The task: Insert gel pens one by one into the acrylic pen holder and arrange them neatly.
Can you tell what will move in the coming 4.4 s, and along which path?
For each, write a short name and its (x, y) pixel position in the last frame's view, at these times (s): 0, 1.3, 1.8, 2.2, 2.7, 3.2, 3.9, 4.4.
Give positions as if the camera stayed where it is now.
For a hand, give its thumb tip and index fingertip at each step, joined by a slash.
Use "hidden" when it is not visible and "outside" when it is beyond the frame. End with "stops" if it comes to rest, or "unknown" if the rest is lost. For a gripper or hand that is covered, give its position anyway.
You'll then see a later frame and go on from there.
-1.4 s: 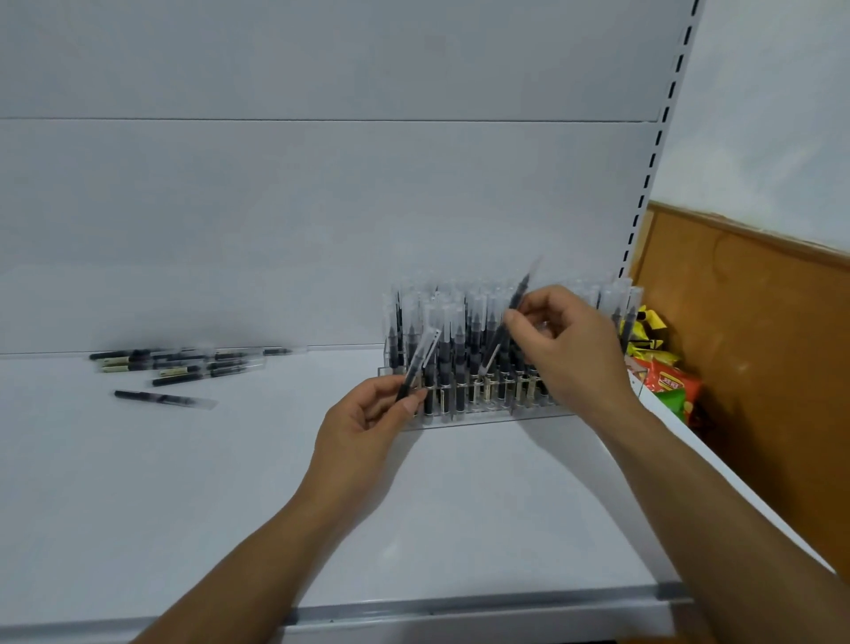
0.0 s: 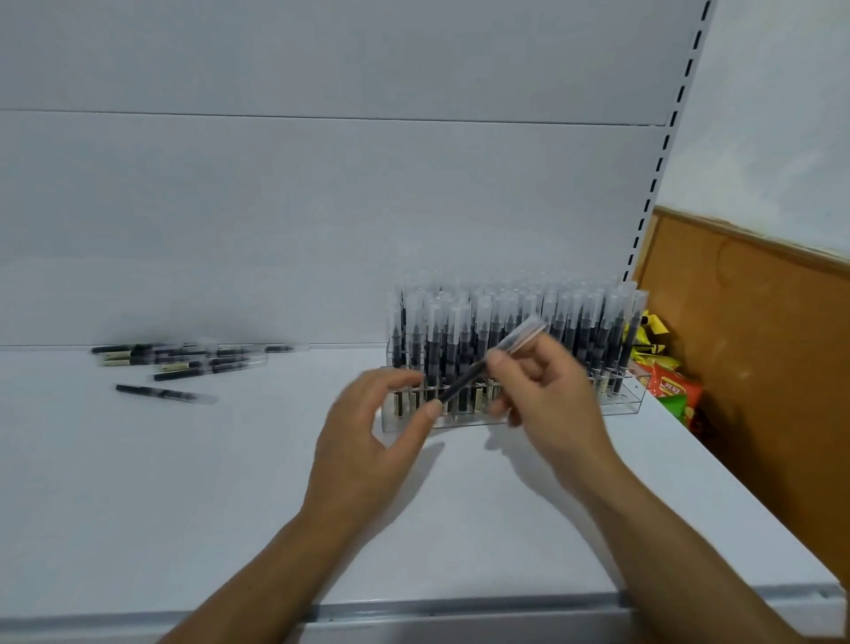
black gel pen with clear cap: hidden hidden hidden hidden (293, 436) (306, 422) (274, 443) (319, 485)
left hand: (435, 402)/(430, 374) (415, 401)/(387, 352) (174, 391)/(166, 361) (152, 352)/(136, 332) (176, 351)/(178, 348) (256, 373)/(275, 365) (237, 396)/(220, 395) (265, 436)/(201, 454)
right hand: (489, 357)/(491, 356) (497, 351)/(512, 358) (220, 423)/(227, 390) (201, 360)/(221, 339) (196, 372)/(220, 366) (242, 420)/(261, 436) (294, 452)/(286, 456) (294, 438)/(285, 439)

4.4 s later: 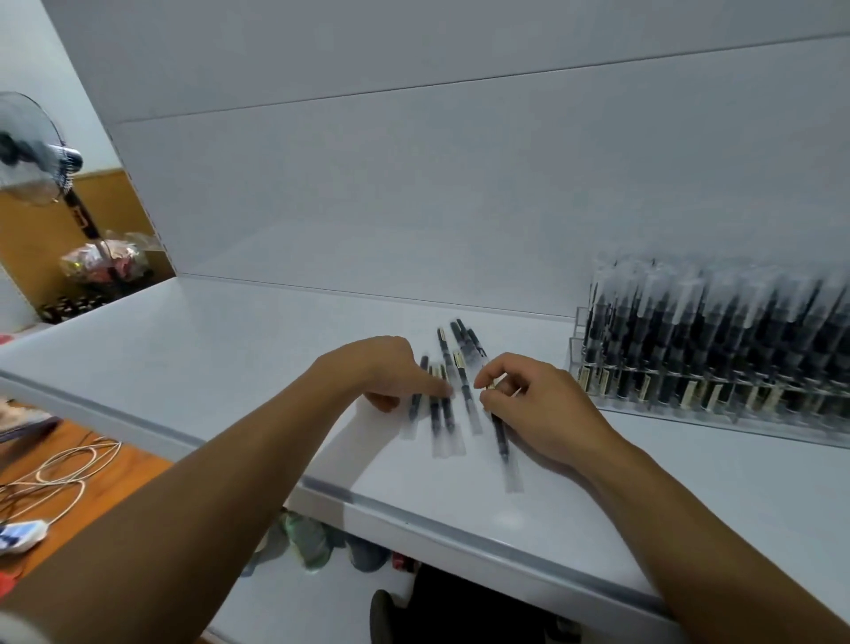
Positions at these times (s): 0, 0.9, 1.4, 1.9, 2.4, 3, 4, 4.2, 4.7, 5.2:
black gel pen with clear cap: (502, 438) (484, 379) (780, 350) (843, 310) (756, 344) hidden hidden hidden hidden hidden
black gel pen with clear cap: (448, 409) (418, 343) (647, 343) (708, 373) (733, 366) (789, 374) (837, 307) (805, 342) (802, 350) hidden
black gel pen with clear cap: (417, 394) (404, 356) (631, 341) (693, 364) (713, 359) (718, 376) (712, 379) (713, 395) (724, 371) (751, 366)
left hand: (453, 384)/(403, 387) (418, 326)/(436, 340) (632, 323)/(661, 347) (690, 351)/(721, 371) (710, 366)/(741, 392) (729, 379)/(730, 422) (721, 373)/(748, 380) (724, 378)/(737, 368) (701, 363)/(695, 355) (718, 368)/(723, 356)
right hand: (483, 390)/(476, 390) (481, 383)/(467, 361) (731, 368)/(741, 359) (817, 313)/(810, 312) (733, 352)/(761, 371) outside (801, 309)/(802, 320) (773, 350)/(803, 350) (772, 367)/(781, 364) (798, 383)/(778, 378)

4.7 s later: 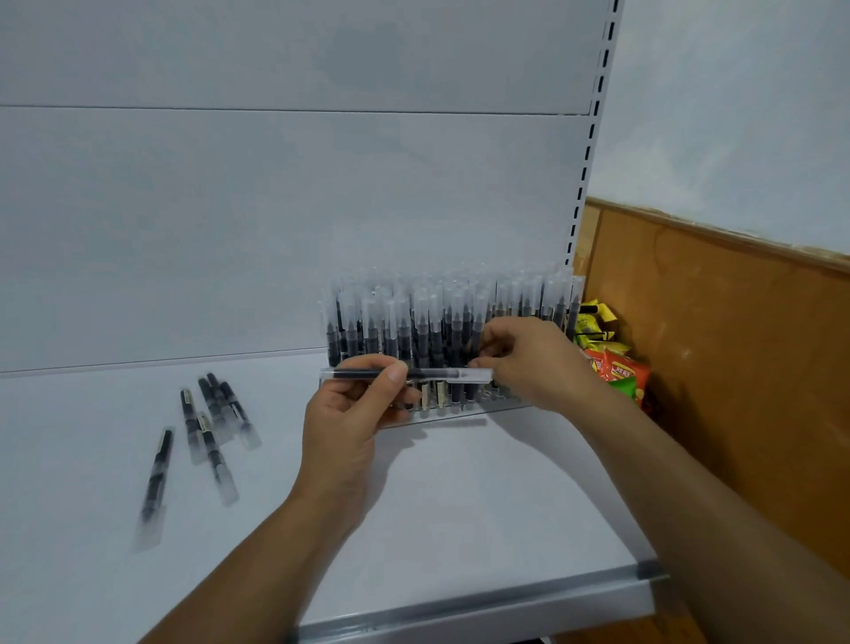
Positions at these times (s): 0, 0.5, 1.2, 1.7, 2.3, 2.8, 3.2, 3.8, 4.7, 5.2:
black gel pen with clear cap: (408, 376) (425, 366) (504, 321) (487, 348) hidden hidden hidden hidden hidden hidden
black gel pen with clear cap: (216, 458) (216, 458) (216, 458) (216, 458) (216, 458) (240, 445) (246, 402) (252, 389) (530, 316) (504, 346)
black gel pen with clear cap: (191, 424) (191, 424) (191, 424) (191, 424) (191, 424) (191, 424) (186, 419) (172, 408) (470, 380) (465, 382)
black gel pen with clear cap: (155, 485) (155, 485) (155, 485) (155, 485) (155, 485) (138, 433) (162, 433) (153, 412) (457, 374) (453, 380)
left hand: (403, 372)/(402, 365) (415, 372)/(423, 361) (431, 423)/(426, 377) (431, 418)/(431, 368) (156, 455)/(127, 449) (114, 444)/(108, 460) (196, 414)/(151, 429) (170, 414)/(168, 421) (472, 389)/(470, 370) (466, 384)/(464, 364)
right hand: (470, 359)/(475, 356) (466, 371)/(458, 370) (504, 287)/(513, 295) (485, 336)/(501, 348) (183, 467)/(231, 457) (225, 436)/(226, 435) (230, 392)/(186, 397) (221, 361)/(226, 365) (535, 289)/(532, 289) (506, 343)/(511, 347)

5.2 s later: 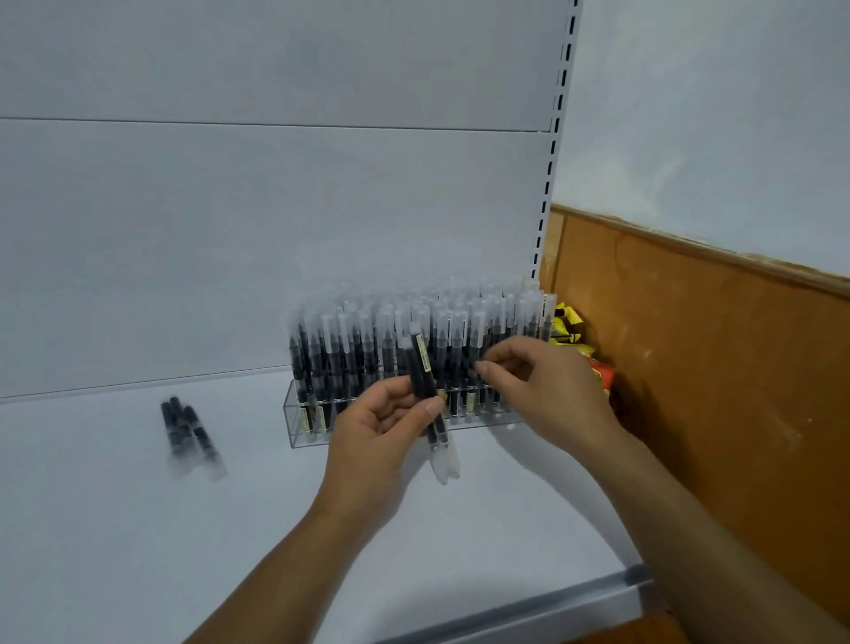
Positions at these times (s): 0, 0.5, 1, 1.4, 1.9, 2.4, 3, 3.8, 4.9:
black gel pen with clear cap: (436, 402) (443, 371) (536, 311) (486, 354) hidden hidden hidden hidden hidden
black gel pen with clear cap: (424, 402) (412, 402) (426, 404) (424, 404) (421, 406) (552, 319) (504, 350) (506, 368) hidden
black gel pen with clear cap: (205, 441) (205, 441) (205, 441) (205, 441) (205, 441) (205, 441) (205, 441) (205, 441) (219, 457)
left hand: (437, 405)/(434, 384) (426, 400)/(422, 379) (442, 410)/(444, 385) (439, 410)/(442, 386) (437, 409)/(422, 396) (466, 445)/(453, 383) (454, 451)/(439, 392) (438, 438)/(435, 389) (195, 416)/(155, 431)
right hand: (475, 360)/(480, 364) (484, 400)/(475, 402) (548, 255)/(545, 259) (485, 318)/(491, 326) (471, 417)/(461, 412) (586, 287)/(570, 299) (494, 317)/(506, 325) (495, 370)/(516, 375) (179, 463)/(185, 451)

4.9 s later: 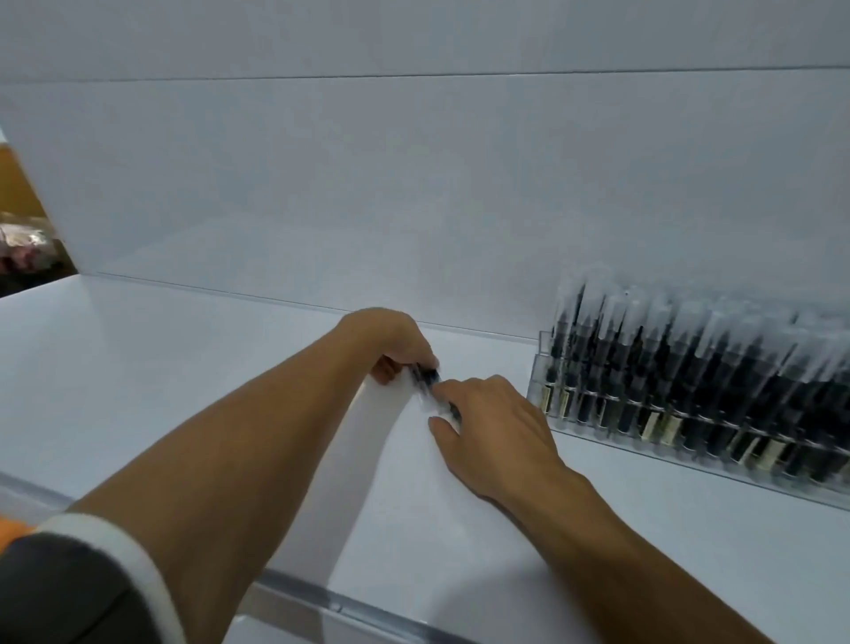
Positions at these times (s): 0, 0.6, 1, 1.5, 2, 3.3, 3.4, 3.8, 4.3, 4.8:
black gel pen with clear cap: (449, 405) (428, 387) (475, 372) outside outside hidden hidden hidden hidden hidden
black gel pen with clear cap: (425, 376) (391, 356) (406, 336) (709, 420) (838, 472) outside outside outside outside outside
black gel pen with clear cap: (417, 378) (385, 356) (396, 337) (703, 418) (831, 469) outside (830, 480) (831, 482) stops
left hand: (437, 362)/(407, 365) (403, 346)/(409, 364) (431, 327)/(441, 340) (725, 371)/(725, 413) (836, 413)/outside outside outside outside outside outside
right hand: (433, 403)/(435, 393) (438, 408)/(425, 388) (497, 389)/(480, 386) (845, 463)/(846, 431) outside outside outside outside outside outside

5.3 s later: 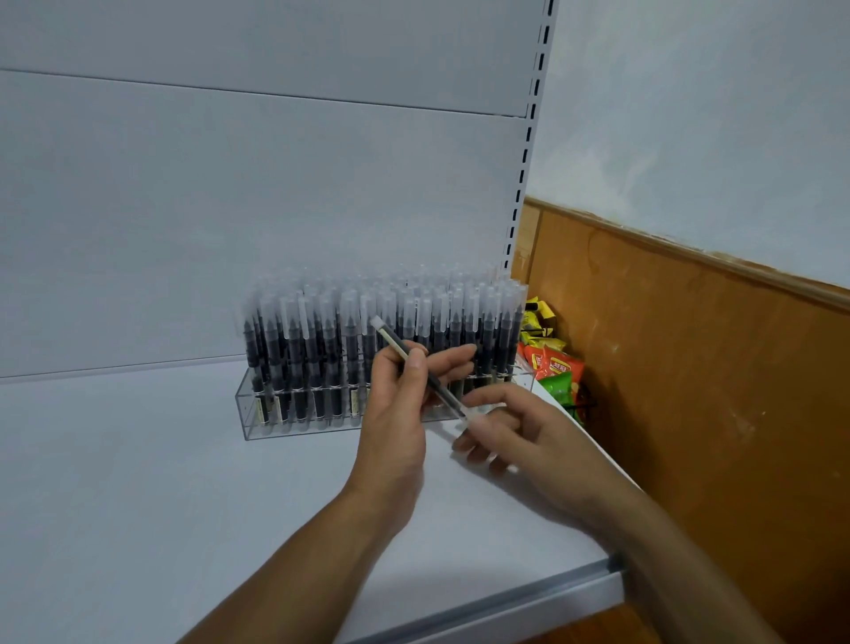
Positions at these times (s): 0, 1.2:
black gel pen with clear cap: (428, 376) (535, 320)
left hand: (421, 350)/(439, 351) (471, 431)/(469, 384)
right hand: (469, 426)/(456, 413) (529, 286)/(541, 298)

